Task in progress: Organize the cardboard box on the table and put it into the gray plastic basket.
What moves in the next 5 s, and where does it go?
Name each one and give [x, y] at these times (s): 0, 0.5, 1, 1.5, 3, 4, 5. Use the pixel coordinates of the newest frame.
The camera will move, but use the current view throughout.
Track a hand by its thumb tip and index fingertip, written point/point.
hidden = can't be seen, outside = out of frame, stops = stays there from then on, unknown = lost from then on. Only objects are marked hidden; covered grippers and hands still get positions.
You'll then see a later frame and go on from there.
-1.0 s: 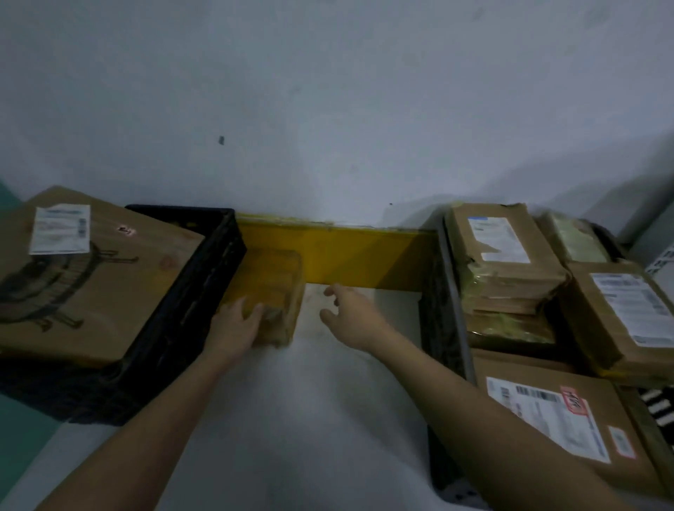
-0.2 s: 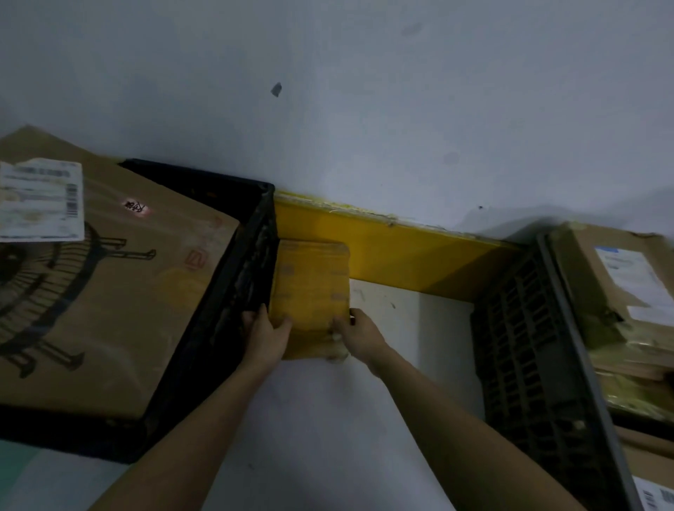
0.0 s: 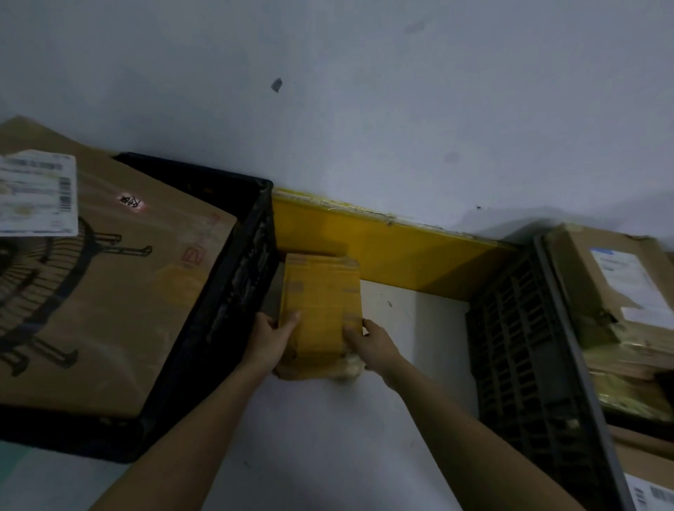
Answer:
yellow taped cardboard box: [320, 316] [332, 318] [402, 336] outside outside outside outside
left hand: [298, 311]/[279, 323] [308, 326]/[299, 321] [321, 367]/[321, 334] outside/[538, 405] outside outside outside
right hand: [343, 320]/[356, 316] [367, 334]/[371, 324] [477, 391]/[438, 377] outside outside outside outside

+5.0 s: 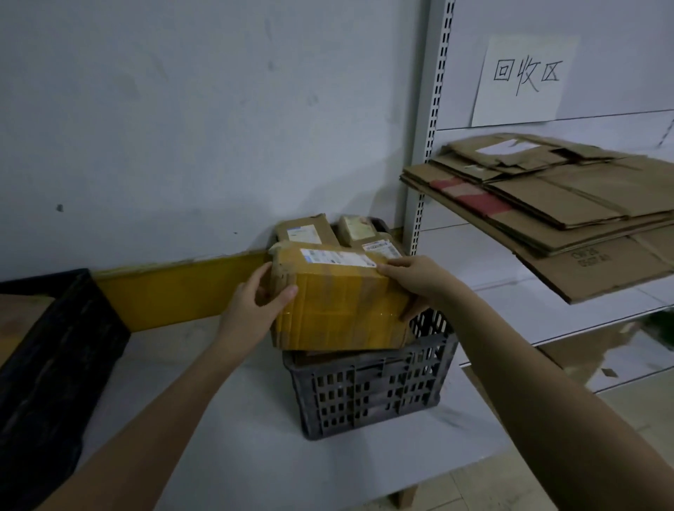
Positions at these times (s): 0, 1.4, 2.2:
yellow taped cardboard box: [340, 299] [356, 303] [349, 307]
left hand: [295, 283]/[271, 258] [324, 345]/[307, 297] [304, 334]/[285, 286]
right hand: [375, 268]/[387, 267] [386, 284]/[397, 269] [369, 277]/[378, 263]

